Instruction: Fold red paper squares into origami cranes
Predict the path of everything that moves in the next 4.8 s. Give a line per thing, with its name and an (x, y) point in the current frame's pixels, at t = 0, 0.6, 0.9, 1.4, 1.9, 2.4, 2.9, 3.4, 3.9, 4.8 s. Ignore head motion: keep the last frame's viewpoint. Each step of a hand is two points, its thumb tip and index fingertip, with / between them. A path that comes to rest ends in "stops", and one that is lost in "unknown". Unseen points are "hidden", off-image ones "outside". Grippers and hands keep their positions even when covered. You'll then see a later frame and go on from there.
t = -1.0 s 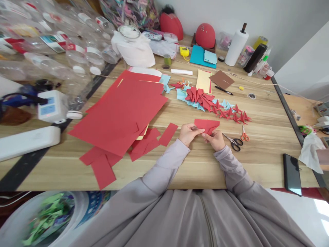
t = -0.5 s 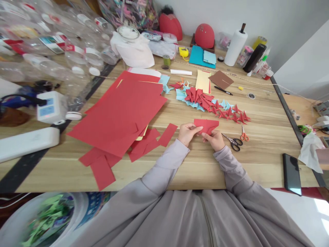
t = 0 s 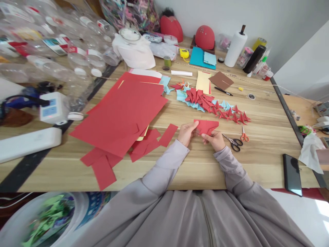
partly folded red origami paper: (207, 126) (208, 123) (207, 126) (207, 127) (206, 129) (204, 138) (204, 137) (204, 133) stops
left hand: (199, 123)/(199, 129) (196, 127)/(192, 116) (203, 132)/(206, 133) (201, 126)/(199, 126) (201, 128)/(200, 124) (203, 130)/(202, 129) (205, 132)/(204, 127) (201, 127)/(200, 121) (202, 132)/(204, 125) (202, 132)/(205, 128)
right hand: (201, 135)/(203, 139) (208, 128)/(207, 136) (209, 127)/(206, 136) (207, 129)/(211, 125) (209, 129)/(208, 129) (207, 131)/(207, 131) (207, 131)/(209, 131) (209, 130)/(208, 129) (208, 132)/(208, 127) (206, 133)/(207, 129)

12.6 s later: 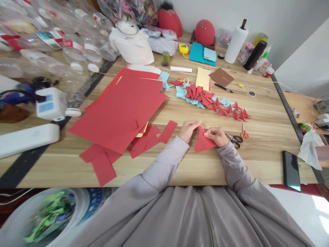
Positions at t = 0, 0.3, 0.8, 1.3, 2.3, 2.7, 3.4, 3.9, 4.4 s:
partly folded red origami paper: (204, 141) (205, 139) (206, 126) (210, 127) (210, 128) (212, 125) (214, 129) (209, 128) (209, 130)
left hand: (202, 121)/(202, 129) (206, 133)/(205, 129) (203, 126)/(200, 116) (204, 127)/(202, 123) (208, 134)/(207, 126) (207, 129)/(204, 128) (208, 132)/(204, 132) (204, 129)/(203, 128) (205, 131)/(205, 131)
right hand: (204, 134)/(206, 137) (207, 129)/(208, 133) (210, 125)/(208, 122) (207, 129)/(207, 125) (208, 129)/(208, 130) (219, 122)/(208, 126) (206, 131)/(208, 131) (207, 130)/(210, 123) (205, 132)/(204, 131)

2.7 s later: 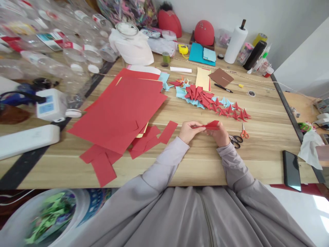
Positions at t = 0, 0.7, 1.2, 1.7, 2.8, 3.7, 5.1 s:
partly folded red origami paper: (212, 126) (214, 129) (209, 128) (209, 131) (205, 135) stops
right hand: (219, 122)/(208, 126) (206, 131)/(208, 131) (207, 130)/(209, 124) (204, 132)/(204, 131) stops

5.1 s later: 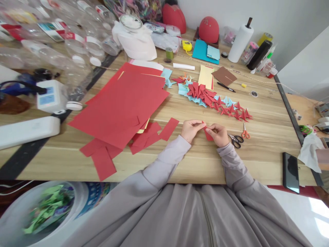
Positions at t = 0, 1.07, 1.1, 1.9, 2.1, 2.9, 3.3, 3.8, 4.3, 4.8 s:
left hand: (207, 125)/(205, 124) (206, 124)/(203, 125) (206, 124)/(203, 125) (205, 124)/(205, 124) (205, 124)/(204, 125) (204, 122)/(203, 125) (202, 118)/(203, 122) (204, 123)/(202, 123) (206, 125)/(201, 117) (205, 123)/(202, 119)

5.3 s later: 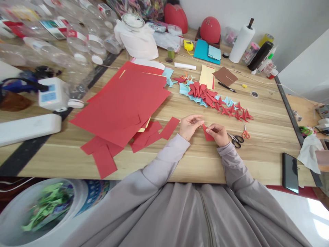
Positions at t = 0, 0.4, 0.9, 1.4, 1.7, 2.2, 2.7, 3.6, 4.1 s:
left hand: (205, 121)/(203, 117) (207, 124)/(204, 118) (204, 122)/(204, 119) (200, 117)/(202, 115) (207, 124)/(204, 117) (204, 120)/(204, 117) (208, 126)/(205, 121) (206, 124)/(203, 117) (209, 128)/(206, 121)

